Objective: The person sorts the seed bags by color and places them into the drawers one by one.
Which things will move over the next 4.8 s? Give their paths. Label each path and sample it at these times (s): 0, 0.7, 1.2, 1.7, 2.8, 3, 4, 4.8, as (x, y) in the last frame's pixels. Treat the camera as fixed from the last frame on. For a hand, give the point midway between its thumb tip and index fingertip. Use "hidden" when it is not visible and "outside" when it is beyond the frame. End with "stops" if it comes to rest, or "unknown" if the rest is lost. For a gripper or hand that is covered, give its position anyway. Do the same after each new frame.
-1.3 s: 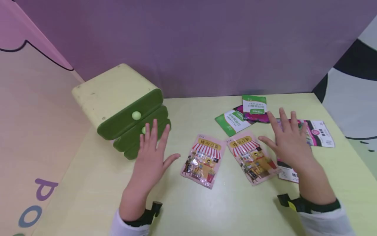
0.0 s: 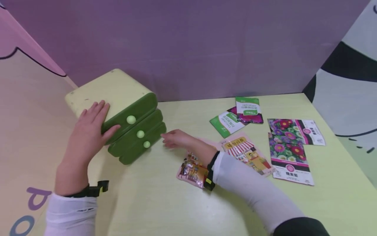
green bottom drawer: (144, 145) (143, 145) (143, 145) (144, 145) (144, 144) (144, 143) (153, 148) (159, 155)
right hand: (164, 137) (145, 147) (145, 147) (146, 148) (147, 147) (147, 145) (158, 154) (169, 169)

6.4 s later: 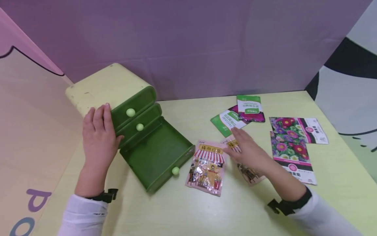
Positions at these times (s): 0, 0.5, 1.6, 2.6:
pink seed bag with striped awning: (249, 169) (249, 169) (250, 159) (268, 140)
right hand: (229, 139) (258, 149) (252, 158) (270, 132)

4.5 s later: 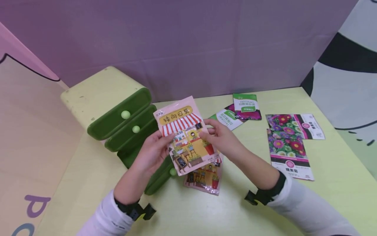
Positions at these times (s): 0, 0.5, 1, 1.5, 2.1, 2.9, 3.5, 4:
pink seed bag with striped awning: (186, 136) (185, 137) (173, 139) (156, 146) (157, 152) (159, 154) (156, 151) (154, 151)
pink seed bag with striped awning: (204, 176) (204, 176) (204, 176) (204, 176) (206, 167) (213, 165) stops
left hand: (176, 130) (175, 131) (163, 136) (146, 141) (145, 145) (144, 149) (143, 148) (141, 146)
right hand: (200, 128) (200, 129) (206, 127) (221, 145) (216, 164) (221, 163) (226, 162) (226, 161)

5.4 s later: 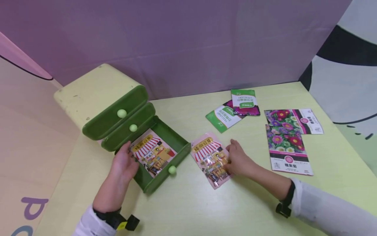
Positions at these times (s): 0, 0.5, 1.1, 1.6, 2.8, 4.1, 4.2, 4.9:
pink seed bag with striped awning: (212, 160) (214, 157) (225, 138) (213, 123) (178, 145) (158, 155) (157, 156) (152, 152)
left hand: (131, 144) (132, 140) (136, 131) (151, 126) (169, 134) (146, 143) (145, 144) (141, 146)
right hand: (227, 160) (230, 155) (239, 139) (227, 128) (196, 148) (207, 151) (206, 153) (189, 164)

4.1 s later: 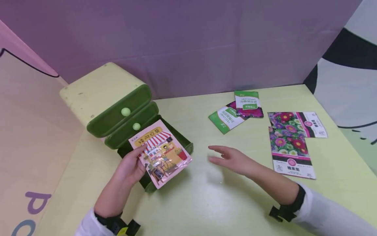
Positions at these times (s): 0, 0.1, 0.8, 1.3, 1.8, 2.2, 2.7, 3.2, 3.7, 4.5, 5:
green bottom drawer: (150, 184) (150, 184) (150, 184) (150, 184) (150, 184) (164, 163) (164, 162) (164, 163) (163, 164) (153, 148) (145, 141)
left hand: (149, 141) (148, 143) (144, 144) (142, 143) (140, 142) (139, 141) (147, 141) (100, 109) (106, 107) unknown
right hand: (209, 152) (208, 154) (191, 164) (183, 167) (178, 169) (178, 170) (179, 170) (178, 171) (175, 171) (161, 151) (151, 142)

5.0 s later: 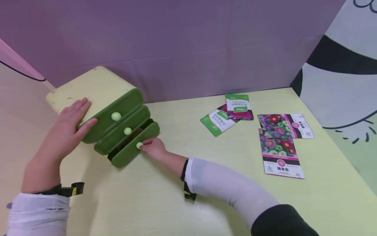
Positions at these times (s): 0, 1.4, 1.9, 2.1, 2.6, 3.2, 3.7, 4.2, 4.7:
green bottom drawer: (136, 145) (134, 141) (127, 148) (127, 148) (127, 148) (127, 148) hidden hidden hidden
green middle drawer: (124, 130) (124, 130) (124, 130) (123, 129) (123, 130) (128, 134) (133, 140) (138, 143) (139, 145)
right hand: (142, 146) (138, 139) (132, 131) (127, 132) (128, 132) (134, 137) (144, 147) (154, 154) (158, 158)

